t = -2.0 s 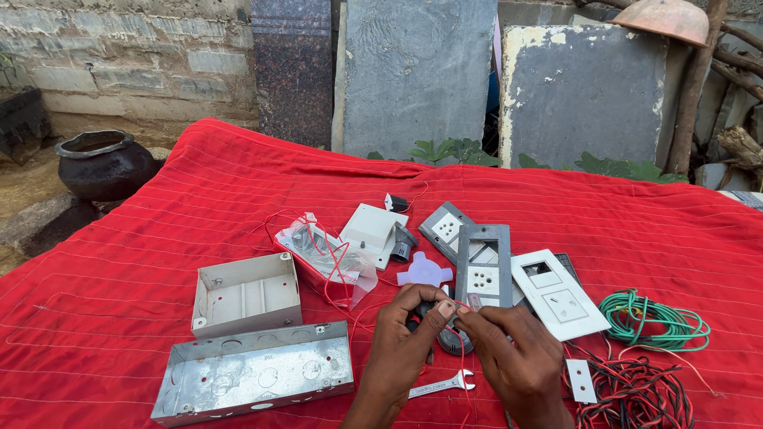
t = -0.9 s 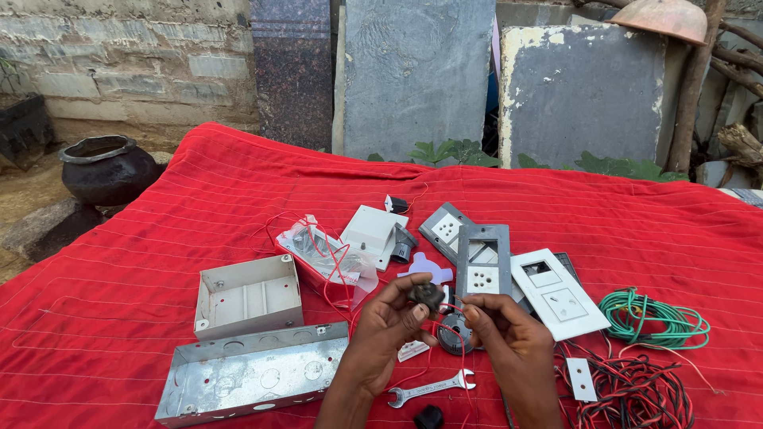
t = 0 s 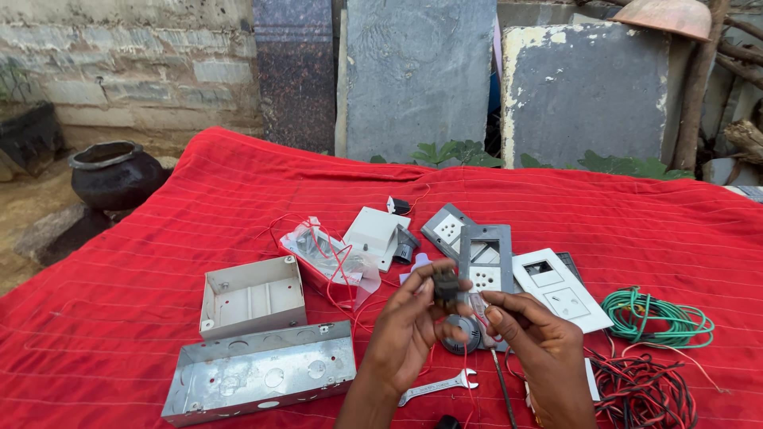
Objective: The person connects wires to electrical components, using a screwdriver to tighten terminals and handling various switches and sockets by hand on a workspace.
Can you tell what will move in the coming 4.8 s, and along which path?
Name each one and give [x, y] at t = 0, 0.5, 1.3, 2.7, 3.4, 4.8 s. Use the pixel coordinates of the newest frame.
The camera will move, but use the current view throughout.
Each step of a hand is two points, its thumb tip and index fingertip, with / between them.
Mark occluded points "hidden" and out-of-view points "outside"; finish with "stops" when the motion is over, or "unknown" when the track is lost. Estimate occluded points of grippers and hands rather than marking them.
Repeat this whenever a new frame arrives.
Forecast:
small round black plug body: [446, 290] [435, 306] [423, 306] [436, 307] [454, 301] [454, 299]
left hand: [426, 281]/[451, 269] [456, 291]/[466, 295] [450, 289]/[445, 292] [435, 290]/[440, 274] [437, 283]/[456, 284] [457, 294]/[462, 285]
right hand: [494, 316]/[487, 294] [483, 309]/[477, 293] [465, 306]/[465, 294] [480, 304]/[480, 289] [478, 313]/[480, 297] [473, 310]/[481, 297]

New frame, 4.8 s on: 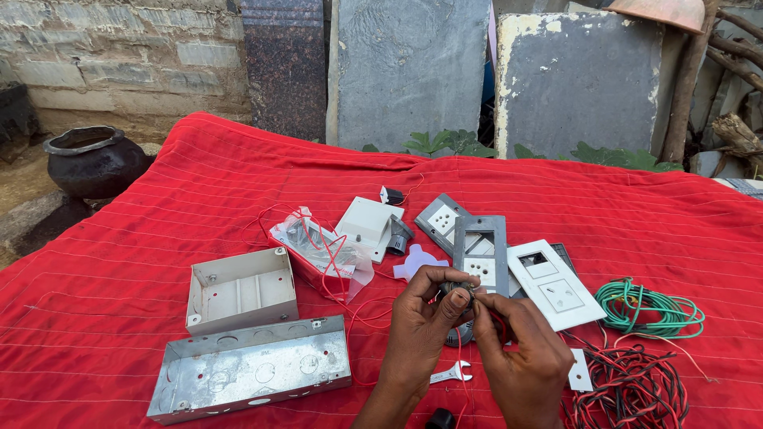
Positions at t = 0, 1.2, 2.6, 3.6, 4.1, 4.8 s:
left hand: [463, 290]/[467, 281] [467, 298]/[465, 284] [463, 304]/[469, 281] [458, 315]/[464, 284] [457, 312]/[465, 279] [454, 319]/[463, 285]

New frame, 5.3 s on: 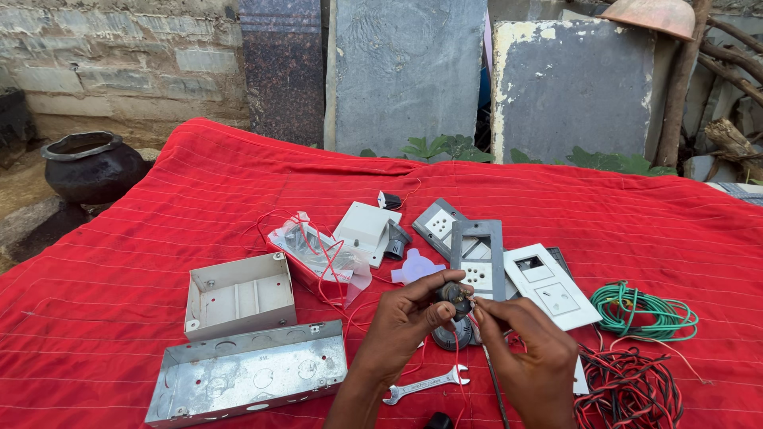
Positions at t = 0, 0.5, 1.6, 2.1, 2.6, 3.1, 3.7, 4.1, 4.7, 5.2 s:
small round black plug body: [452, 299] [448, 301] [452, 303] [455, 300] [456, 307] [466, 299] [468, 305] [465, 299] [463, 299] [453, 288]
thin red wire: [457, 349] [455, 348] [457, 350] [461, 341] [432, 339] [432, 309] [426, 302] [424, 296] [457, 341] [461, 339]
left hand: [452, 306]/[460, 275] [448, 308]/[461, 281] [454, 320]/[460, 284] [439, 288]/[462, 277] [441, 285]/[470, 297] [470, 310]/[473, 283] [453, 296]/[473, 290] [445, 285]/[469, 280] [461, 305]/[465, 275] [457, 304]/[449, 271]
right hand: [480, 313]/[482, 299] [469, 317]/[472, 303] [469, 315]/[471, 307] [495, 308]/[482, 288] [477, 318]/[470, 294] [483, 314]/[483, 301] [484, 312]/[479, 306] [491, 306]/[481, 288] [484, 309]/[479, 291] [458, 328]/[466, 299]

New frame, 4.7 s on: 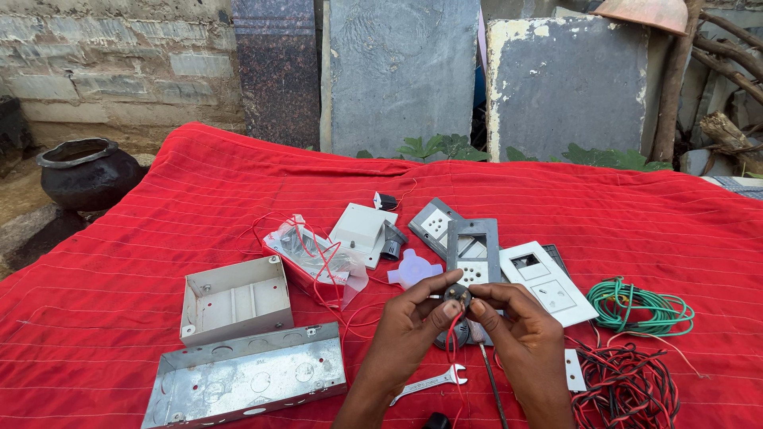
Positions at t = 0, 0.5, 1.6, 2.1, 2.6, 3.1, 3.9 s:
left hand: [454, 304]/[458, 274] [450, 303]/[442, 270] [448, 313]/[451, 280] [461, 319]/[460, 281] [456, 319]/[457, 279] [455, 317]/[467, 279] [454, 313]/[464, 288]
right hand: [477, 307]/[472, 289] [451, 327]/[459, 298] [471, 315]/[471, 295] [471, 311]/[474, 300] [472, 308]/[477, 303] [482, 318]/[477, 297] [472, 311]/[485, 305]

